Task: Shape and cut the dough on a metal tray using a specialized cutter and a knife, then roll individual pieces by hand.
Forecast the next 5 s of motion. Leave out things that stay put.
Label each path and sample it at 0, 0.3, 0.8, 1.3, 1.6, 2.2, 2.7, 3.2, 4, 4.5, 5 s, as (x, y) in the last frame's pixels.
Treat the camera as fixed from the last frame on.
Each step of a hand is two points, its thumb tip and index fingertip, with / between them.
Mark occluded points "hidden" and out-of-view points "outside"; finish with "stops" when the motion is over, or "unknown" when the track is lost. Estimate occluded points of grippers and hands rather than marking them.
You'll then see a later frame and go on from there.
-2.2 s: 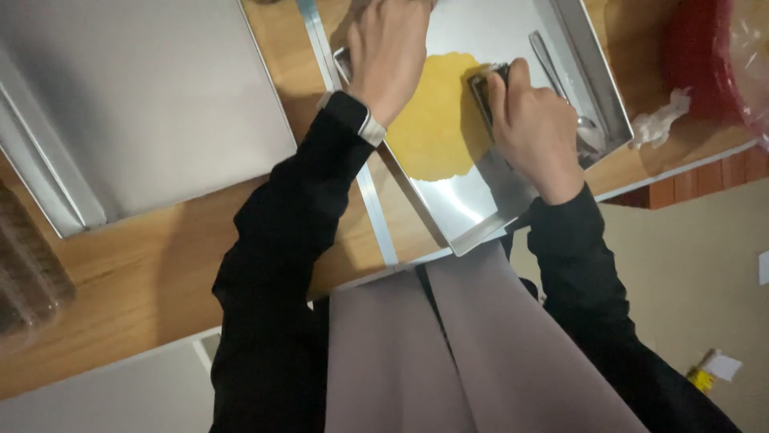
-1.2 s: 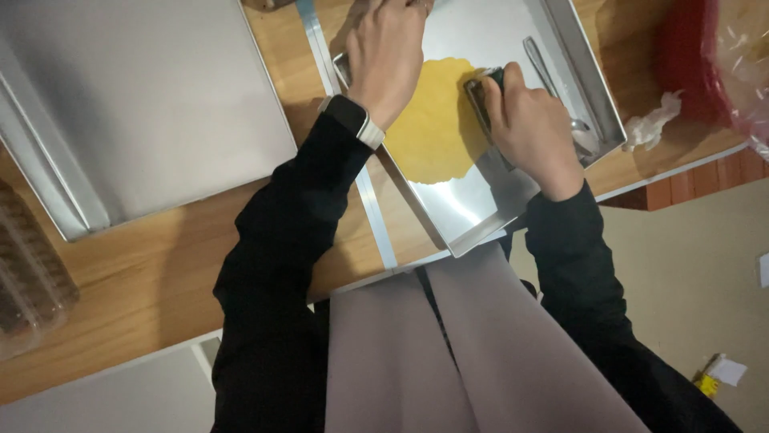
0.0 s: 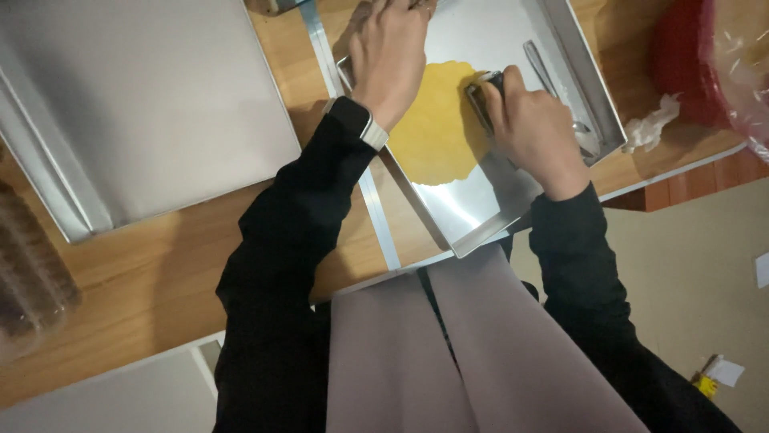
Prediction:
metal dough cutter with black handle: (485, 103) (485, 101) (486, 99) (482, 99) (486, 95) (496, 107) (575, 54) (564, 11) (466, 12) stops
left hand: (406, 25)/(422, 8) (391, 21)/(418, 18) (398, 13)/(419, 13) (398, 16)/(421, 9) (402, 14)/outside (390, 19)/(415, 15) (392, 21)/(407, 22) (396, 16)/outside (412, 9)/outside (414, 9)/outside (415, 9)/(403, 18)
right hand: (483, 92)/(502, 91) (484, 88)/(500, 94) (484, 85)/(499, 87) (481, 86)/(496, 84) (484, 81)/(499, 85) (492, 71)/(502, 78) outside/(607, 14) outside (479, 21)/(464, 2) (555, 21)/(555, 8) (567, 107)/(567, 87)

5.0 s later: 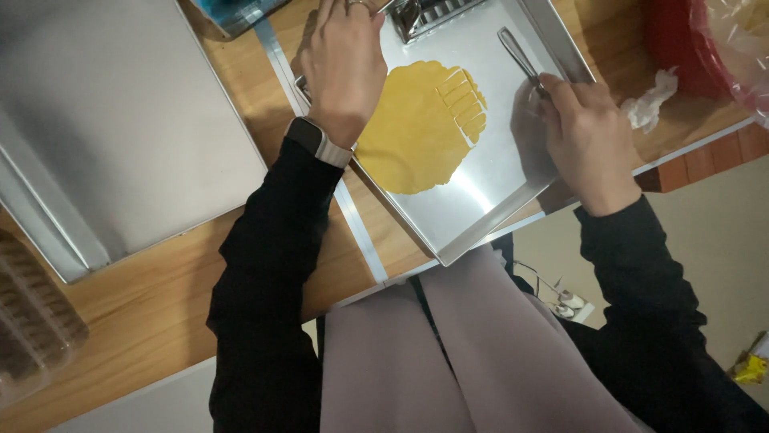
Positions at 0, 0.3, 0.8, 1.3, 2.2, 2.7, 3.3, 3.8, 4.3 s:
metal spoon: (532, 75) (533, 74) (533, 92) (535, 91) (535, 85) (533, 95) (573, 52) (566, 55) (565, 57)
left hand: (378, 16)/(368, 27) (377, 17)/(368, 27) (374, 20)/(366, 16) (372, 19)/(370, 22) (361, 32)/(381, 25) (355, 37)/(377, 33) (368, 25)/(380, 22) (361, 33)/(385, 22) (365, 31)/(383, 26)
right hand: (547, 97)/(546, 76) (557, 97)/(545, 75) (550, 113)/(536, 100) (575, 119)/(536, 88) (524, 97)/(528, 84) (572, 102)/(545, 92) (512, 84)/(548, 87) (518, 78)/(546, 85) (517, 80)/(539, 87)

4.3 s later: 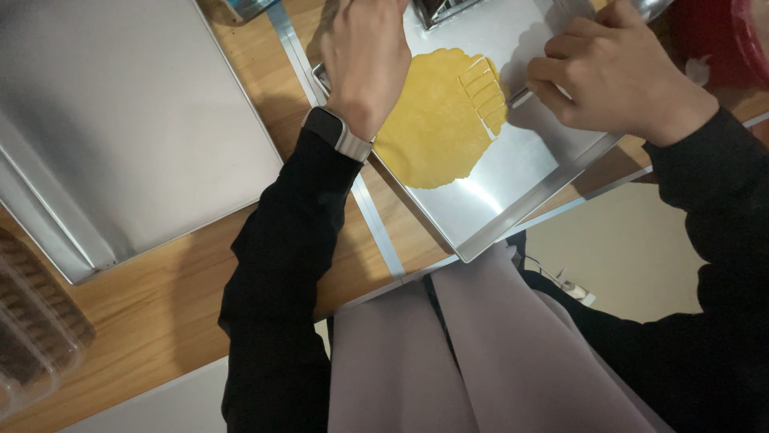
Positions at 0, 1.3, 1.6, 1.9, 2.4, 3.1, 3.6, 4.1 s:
metal spoon: (595, 46) (583, 57) (585, 57) (588, 57) (602, 57) (595, 59) stops
right hand: (536, 69)/(559, 77) (529, 88)/(539, 75) (506, 111)/(534, 76) (507, 112)/(531, 75) (537, 75)/(564, 79) (531, 88)/(549, 85) (512, 115)/(536, 78) (510, 115)/(537, 79)

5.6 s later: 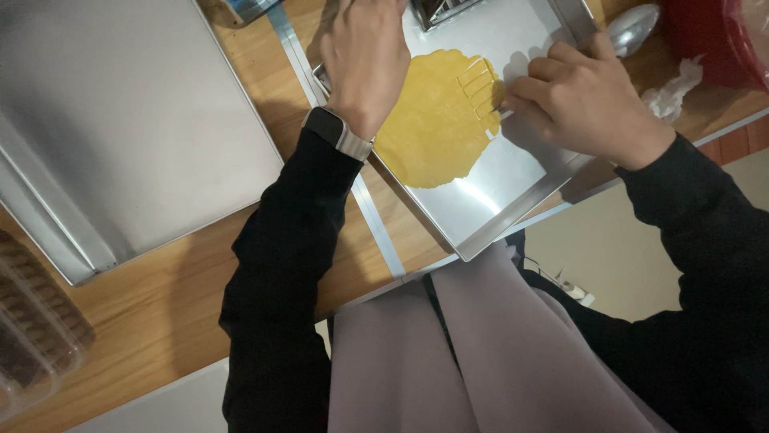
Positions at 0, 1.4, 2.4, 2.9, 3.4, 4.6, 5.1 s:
metal spoon: (579, 65) (586, 67) (570, 86) (554, 120) (546, 135) (592, 49) (604, 31)
left hand: (384, 12)/(396, 7) (395, 4)/(393, 1) (391, 1)/outside (379, 14)/(395, 10) (383, 7)/(392, 2) (454, 12)/(452, 0) (481, 97)/(488, 98)
right hand: (513, 97)/(523, 90) (517, 112)/(534, 92) (518, 110)/(516, 79) (518, 114)/(508, 94) (528, 131)/(485, 118) (593, 52)/(574, 49) (598, 60)/outside

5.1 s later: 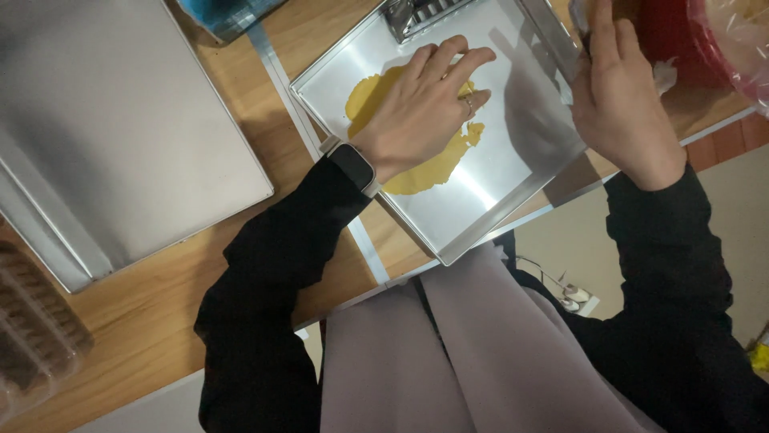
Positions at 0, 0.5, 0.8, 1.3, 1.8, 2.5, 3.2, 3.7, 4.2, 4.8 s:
metal spoon: (584, 30) (552, 58) (560, 116) (554, 119) (557, 120) (554, 118) (551, 118) (552, 113) (548, 108) (541, 120)
left hand: (466, 98)/(474, 99) (457, 107)/(461, 108) (458, 102)/(452, 116) (460, 104)/(462, 113) (449, 108)/(462, 111) (456, 104)/(460, 112) (461, 102)/(464, 109) (452, 101)/(456, 108) (453, 104)/(464, 110) (457, 103)/(466, 111)
right hand: (580, 58)/outside (552, 76)/(566, 16) (524, 116)/(524, 98) (509, 120)/(508, 111) (514, 120)/(509, 114) (508, 120)/(507, 114) (505, 118)/(504, 115) (508, 115)/(509, 109) (505, 115)/(505, 112) (496, 124)/(494, 107)

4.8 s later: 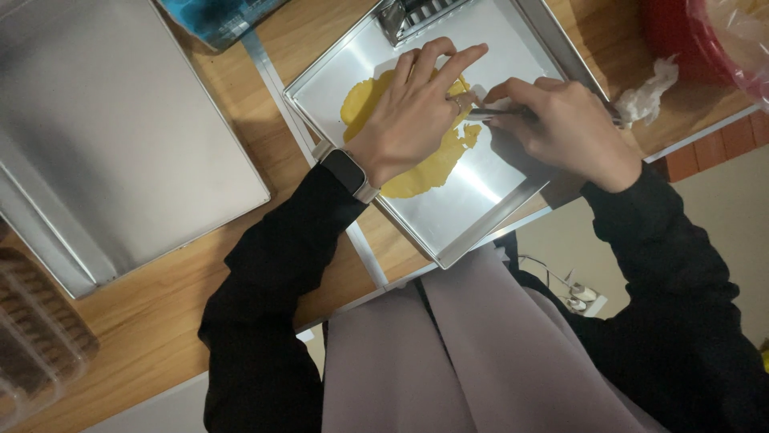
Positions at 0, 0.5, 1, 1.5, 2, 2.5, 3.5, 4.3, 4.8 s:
left hand: (454, 99)/(464, 107) (442, 89)/(456, 90) (442, 89)/(455, 92) (440, 85)/(463, 75) (447, 92)/(451, 98) (453, 90)/(460, 98) (411, 110)/(450, 68) (424, 129)/(415, 46) (424, 126)/(436, 50)
right hand: (495, 119)/(493, 102) (511, 113)/(473, 111) (523, 112)/(477, 101) (493, 121)/(481, 99) (506, 115)/(470, 110) (502, 122)/(491, 97) outside/(581, 1) unknown

